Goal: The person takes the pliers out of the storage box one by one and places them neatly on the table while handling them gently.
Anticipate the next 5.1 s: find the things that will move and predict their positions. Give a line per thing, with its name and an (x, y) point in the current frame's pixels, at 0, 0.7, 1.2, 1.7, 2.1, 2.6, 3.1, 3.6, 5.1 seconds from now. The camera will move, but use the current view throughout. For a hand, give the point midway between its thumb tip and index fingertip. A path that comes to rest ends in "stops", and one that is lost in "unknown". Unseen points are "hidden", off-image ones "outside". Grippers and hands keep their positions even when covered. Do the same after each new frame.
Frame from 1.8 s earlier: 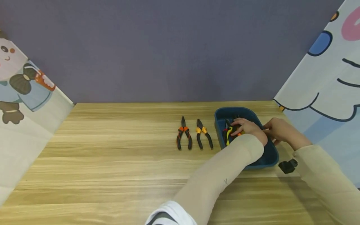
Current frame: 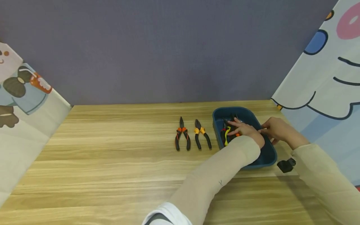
red and black diagonal cutting pliers: (224, 129) (224, 129) (224, 129) (224, 129) (224, 129) (224, 129) (224, 129) hidden (230, 115)
left hand: (253, 134) (256, 136) (263, 138) unknown

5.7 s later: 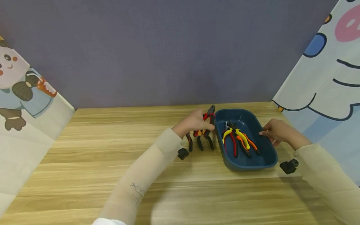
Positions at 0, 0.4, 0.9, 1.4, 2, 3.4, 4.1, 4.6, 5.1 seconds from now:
red and black diagonal cutting pliers: (209, 118) (194, 120) (178, 123) (168, 127) (168, 133) stops
left hand: (212, 127) (196, 129) (180, 132) (171, 137) (171, 143) (173, 149) (173, 146) (178, 140) (197, 137)

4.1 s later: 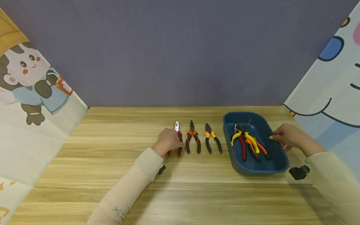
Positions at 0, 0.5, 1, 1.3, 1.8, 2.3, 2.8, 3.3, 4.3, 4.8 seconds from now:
yellow and black needle-nose pliers: (244, 135) (244, 135) (244, 135) (244, 135) (244, 135) (244, 135) (254, 140) (252, 141) (247, 143) (249, 133)
left hand: (181, 146) (187, 141) (206, 138) (220, 138) (242, 141) (252, 147) (257, 148) (260, 148) (255, 148) (256, 145)

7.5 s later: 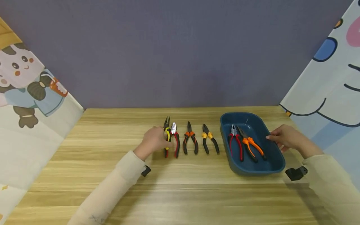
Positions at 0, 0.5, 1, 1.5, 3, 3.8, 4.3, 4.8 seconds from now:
yellow and black needle-nose pliers: (167, 133) (161, 136) (160, 137) (159, 137) (158, 137) stops
left hand: (168, 145) (163, 149) (161, 151) (161, 150) (162, 140) (204, 140) (233, 143) (247, 146)

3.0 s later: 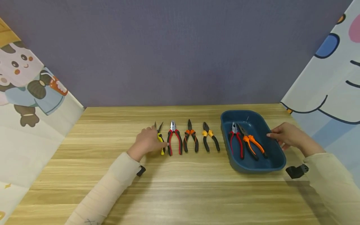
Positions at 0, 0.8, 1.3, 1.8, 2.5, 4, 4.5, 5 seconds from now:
left hand: (162, 139) (205, 138) (233, 141) (248, 144) (250, 149) (246, 149) (245, 148) (246, 145)

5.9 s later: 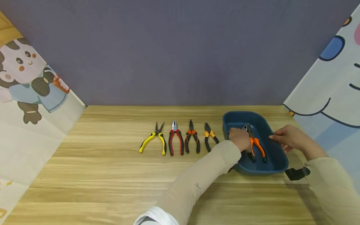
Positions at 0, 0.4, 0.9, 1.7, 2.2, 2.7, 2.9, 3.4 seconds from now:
red and black combination pliers: (244, 131) (246, 129) (251, 127) (234, 129) (215, 135) (188, 136) (183, 136) (162, 136)
left hand: (249, 147) (252, 145) (255, 144) (232, 142) (209, 144) (185, 146) (178, 147) (158, 146)

